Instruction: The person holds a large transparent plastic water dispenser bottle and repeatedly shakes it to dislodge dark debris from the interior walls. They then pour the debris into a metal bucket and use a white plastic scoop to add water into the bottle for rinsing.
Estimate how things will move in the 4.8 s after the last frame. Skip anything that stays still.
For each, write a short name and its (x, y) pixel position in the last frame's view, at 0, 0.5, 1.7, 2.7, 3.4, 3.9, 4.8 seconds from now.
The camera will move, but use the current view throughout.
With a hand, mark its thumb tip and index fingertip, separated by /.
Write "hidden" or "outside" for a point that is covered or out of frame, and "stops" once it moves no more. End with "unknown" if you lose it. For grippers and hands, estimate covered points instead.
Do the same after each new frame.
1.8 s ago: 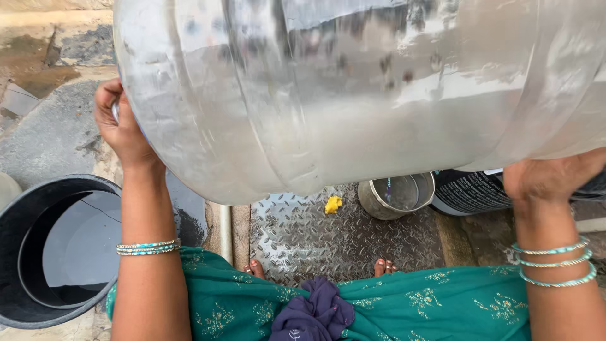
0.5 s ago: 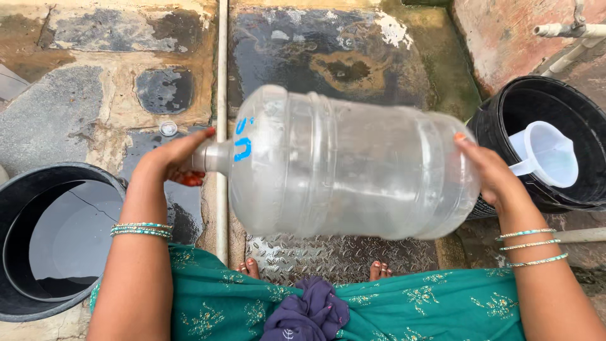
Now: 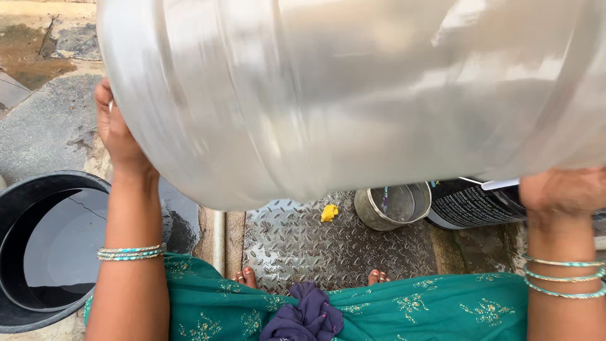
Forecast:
large transparent water bottle: (355, 85) (339, 188) (342, 125) (334, 166) (344, 125) (365, 62) (337, 162)
left hand: (123, 90)/(119, 88) (209, 138)/(204, 162) (159, 109)/(159, 112) (186, 127)/(190, 130) (141, 102)/(171, 129) (119, 93)/(124, 81) (191, 124)/(183, 134)
right hand: (599, 128)/(558, 102) (452, 148)/(444, 163) (488, 136)/(475, 126) (444, 147)/(439, 157) (525, 130)/(467, 122) (567, 146)/(555, 97) (458, 144)/(452, 140)

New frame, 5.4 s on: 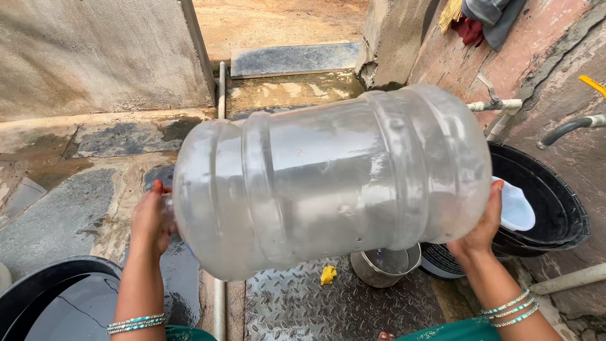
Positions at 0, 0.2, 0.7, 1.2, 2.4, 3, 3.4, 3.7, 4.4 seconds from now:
large transparent water bottle: (329, 180) (327, 237) (347, 140) (321, 252) (323, 254) (358, 175) (315, 243) (321, 192) (322, 211)
left hand: (156, 187)/(170, 193) (193, 213)/(200, 248) (131, 187)/(149, 174) (190, 214)/(193, 245) (201, 220)/(193, 250) (174, 189)/(173, 187) (191, 211)/(191, 243) (182, 199)/(183, 202) (183, 199)/(194, 222)
right hand: (478, 185)/(453, 168) (428, 196)/(419, 200) (548, 184)/(506, 158) (415, 204)/(408, 218) (409, 206)/(410, 223) (503, 182)/(468, 159) (412, 209)/(406, 217) (438, 191)/(429, 180) (445, 183)/(420, 186)

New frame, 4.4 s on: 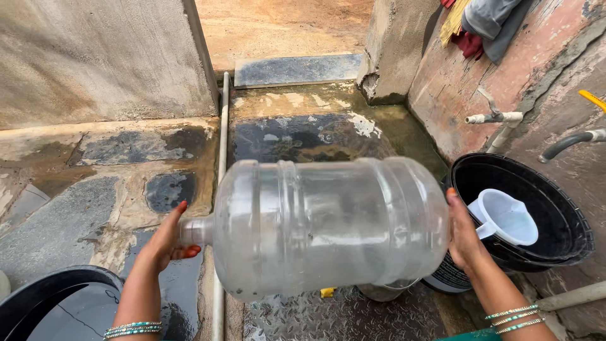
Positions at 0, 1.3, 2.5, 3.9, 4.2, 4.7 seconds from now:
large transparent water bottle: (325, 225) (316, 260) (327, 179) (366, 185) (330, 211) (337, 164)
left hand: (183, 208)/(194, 231) (184, 212)/(182, 227) (161, 197)/(160, 192) (146, 198)/(149, 195) (182, 200)/(197, 222) (148, 203)/(147, 187)
right hand: (452, 201)/(425, 203) (414, 227)/(410, 230) (478, 209)/(470, 172) (525, 203)/(485, 169) (468, 206)/(440, 197) (513, 216)/(490, 179)

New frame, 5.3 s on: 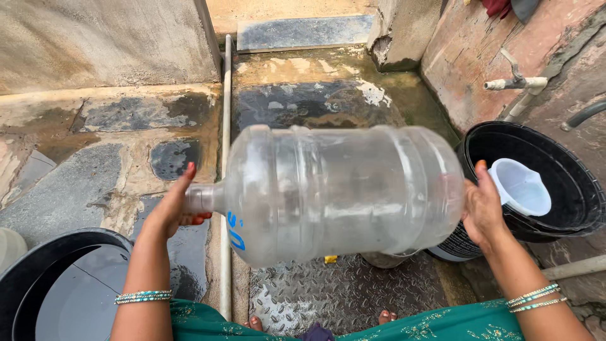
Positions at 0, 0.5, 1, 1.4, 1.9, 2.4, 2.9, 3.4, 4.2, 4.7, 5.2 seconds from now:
large transparent water bottle: (338, 192) (375, 99) (339, 158) (335, 197) (385, 156) (332, 229) (379, 135) (325, 234) (323, 174) (328, 151) (345, 145)
left hand: (188, 170)/(201, 192) (159, 147)/(159, 136) (180, 165)/(186, 174) (197, 176)/(195, 188) (146, 159)/(161, 154) (205, 184)/(200, 207) (139, 147)/(154, 175) (202, 181)/(197, 197) (152, 147)/(172, 166) (160, 164)/(170, 161) (152, 162)/(179, 169)
right hand: (475, 169)/(442, 175) (563, 188)/(530, 139) (500, 159)/(453, 152) (448, 181)/(442, 184) (556, 174)/(506, 139) (436, 194)/(432, 204) (546, 163)/(508, 134) (424, 190)/(420, 205) (460, 170)/(437, 170) (466, 194)/(469, 162) (511, 178)/(482, 155)

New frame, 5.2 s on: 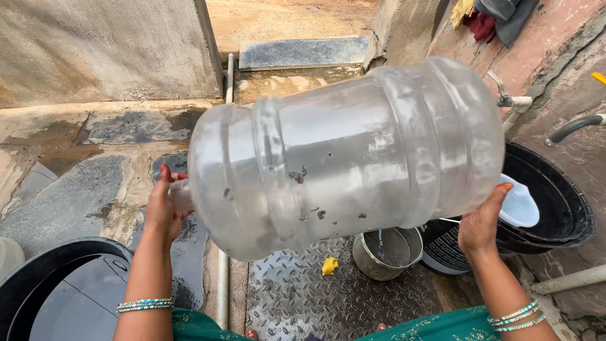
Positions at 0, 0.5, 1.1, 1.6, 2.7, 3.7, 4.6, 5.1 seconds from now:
large transparent water bottle: (343, 156) (328, 211) (346, 158) (327, 197) (333, 187) (328, 226) (321, 244) (354, 135)
left hand: (161, 172)/(185, 178) (202, 188)/(197, 200) (182, 167)/(186, 175) (192, 182)/(191, 190) (185, 176)/(188, 176) (208, 194)/(201, 216) (189, 192)/(195, 219) (135, 182)/(138, 171)
right hand: (495, 186)/(469, 166) (433, 197)/(436, 204) (495, 172)/(465, 156) (434, 199)/(441, 193) (451, 197)/(448, 183) (427, 200)/(422, 207) (420, 202)/(410, 210) (509, 182)/(488, 140)

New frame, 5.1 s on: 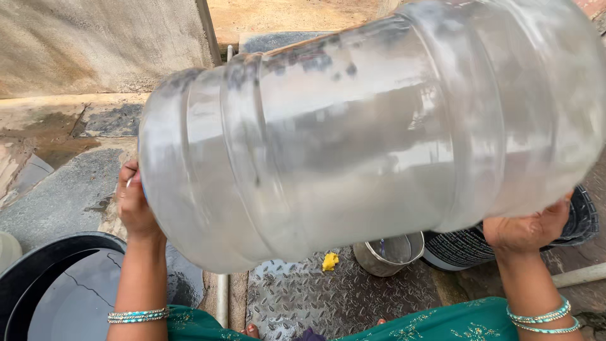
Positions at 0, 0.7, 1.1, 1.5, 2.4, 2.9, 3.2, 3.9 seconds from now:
large transparent water bottle: (365, 133) (328, 263) (354, 130) (332, 168) (351, 160) (326, 234) (366, 129) (320, 241)
left hand: (135, 176)/(139, 165) (211, 209)/(197, 243) (151, 166)/(153, 162) (170, 166)/(184, 180) (151, 174)/(150, 171) (204, 189)/(202, 204) (128, 175)/(136, 159) (198, 198)/(196, 233)
right hand: (530, 188)/(507, 141) (422, 218)/(424, 234) (546, 207)/(507, 159) (477, 173)/(442, 163) (519, 182)/(484, 156) (423, 197)/(418, 209) (547, 188)/(517, 155) (414, 208)/(416, 224)

